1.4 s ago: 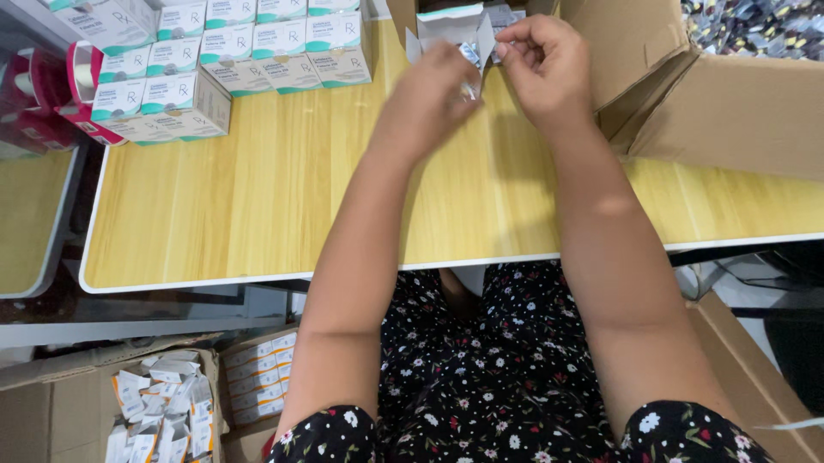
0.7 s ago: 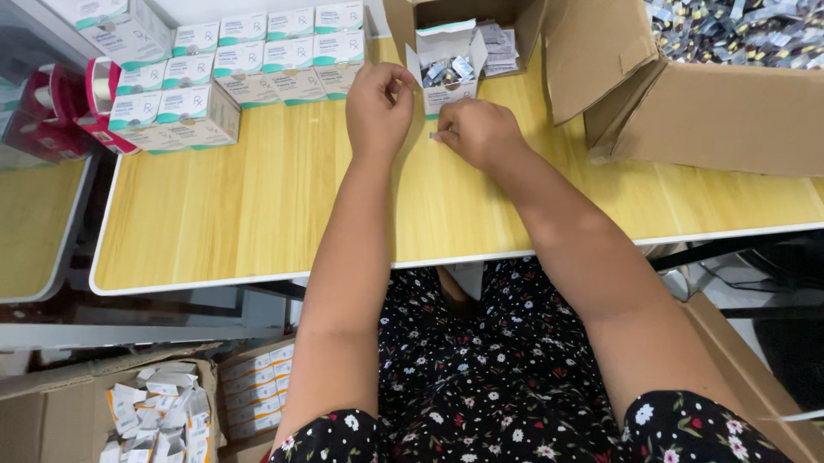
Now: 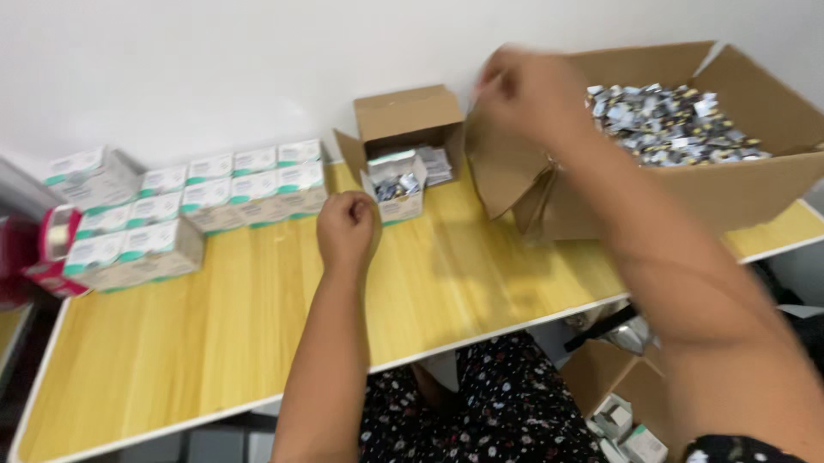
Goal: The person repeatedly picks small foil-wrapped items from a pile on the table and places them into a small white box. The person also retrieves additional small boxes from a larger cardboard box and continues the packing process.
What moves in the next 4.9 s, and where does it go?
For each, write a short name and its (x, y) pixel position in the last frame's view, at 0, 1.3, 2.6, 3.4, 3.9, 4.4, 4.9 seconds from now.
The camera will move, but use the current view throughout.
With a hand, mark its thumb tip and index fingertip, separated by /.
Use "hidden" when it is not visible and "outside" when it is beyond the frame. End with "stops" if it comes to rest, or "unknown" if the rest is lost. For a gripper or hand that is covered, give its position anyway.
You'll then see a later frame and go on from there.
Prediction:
handful of foil-wrapped capsules: hidden (594, 126) (399, 268) stops
left hand: (363, 204)/(367, 201) (367, 204)/(368, 200) (387, 268)/(384, 252) (375, 202)/(370, 190) (365, 243)/(370, 226) (380, 250)/(385, 242) (368, 201)/(364, 178)
right hand: (491, 100)/(496, 85) (577, 115)/(581, 116) (403, 248)/(386, 243) (406, 247)/(394, 233) (409, 256)/(407, 247) (406, 208)/(404, 200) (407, 251)/(402, 237)

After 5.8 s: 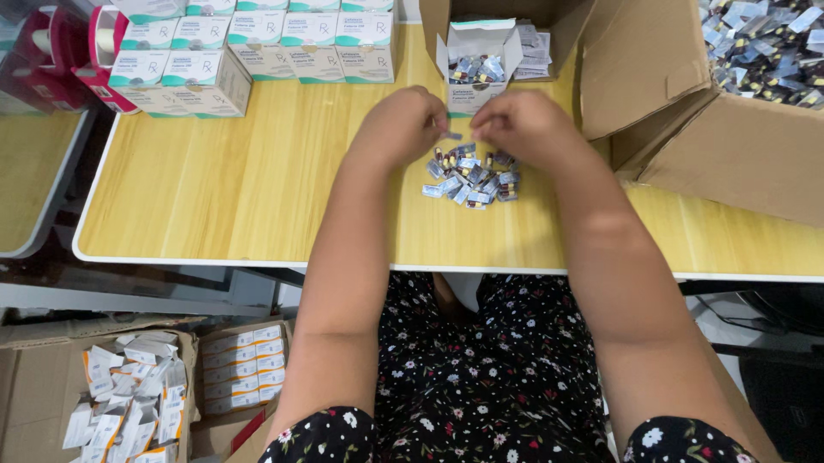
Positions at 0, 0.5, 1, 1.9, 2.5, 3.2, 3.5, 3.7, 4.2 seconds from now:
foil-wrapped capsule: (451, 135) (447, 80) hidden hidden hidden hidden hidden hidden hidden
foil-wrapped capsule: hidden hidden hidden hidden hidden (460, 159) (464, 160) (458, 162) (496, 87)
left hand: (439, 132)/(440, 127) (446, 87)/(442, 74) (434, 161)/(441, 149) (471, 114)/(469, 107) (449, 134)/(450, 116) (428, 162)/(429, 153) (440, 139)/(434, 130) (454, 77)/(445, 74) (439, 158)/(458, 137)
right hand: (478, 136)/(477, 124) (473, 131)/(479, 129) (497, 149)/(490, 136) (502, 135)/(503, 119) (493, 124)/(490, 116) (471, 162)/(466, 151) (471, 164)/(466, 152) (469, 164)/(464, 155) (485, 108)/(486, 89)

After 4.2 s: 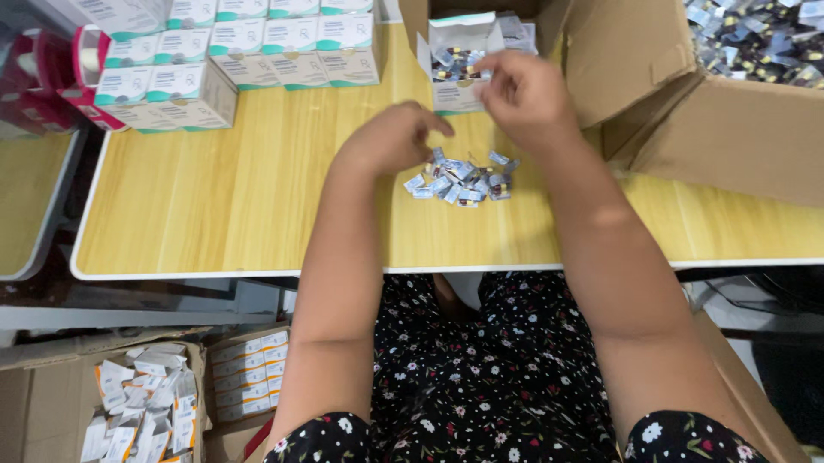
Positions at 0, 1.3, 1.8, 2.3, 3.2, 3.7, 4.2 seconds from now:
foil-wrapped capsule: hidden (431, 128) (452, 121) hidden hidden hidden hidden
foil-wrapped capsule: (498, 158) hidden (505, 63) hidden hidden hidden hidden
left hand: (431, 152)/(449, 129) (429, 100)/(424, 90) (447, 116)/(446, 113) (446, 110)/(453, 88) (447, 178)/(447, 158) (446, 177)/(446, 168) (453, 149)/(449, 135)
right hand: (475, 98)/(475, 79) (512, 152)/(504, 144) (495, 80)/(503, 56) (481, 177)/(476, 167) (474, 176)/(473, 159) (479, 94)/(486, 70) (478, 154)/(474, 133)

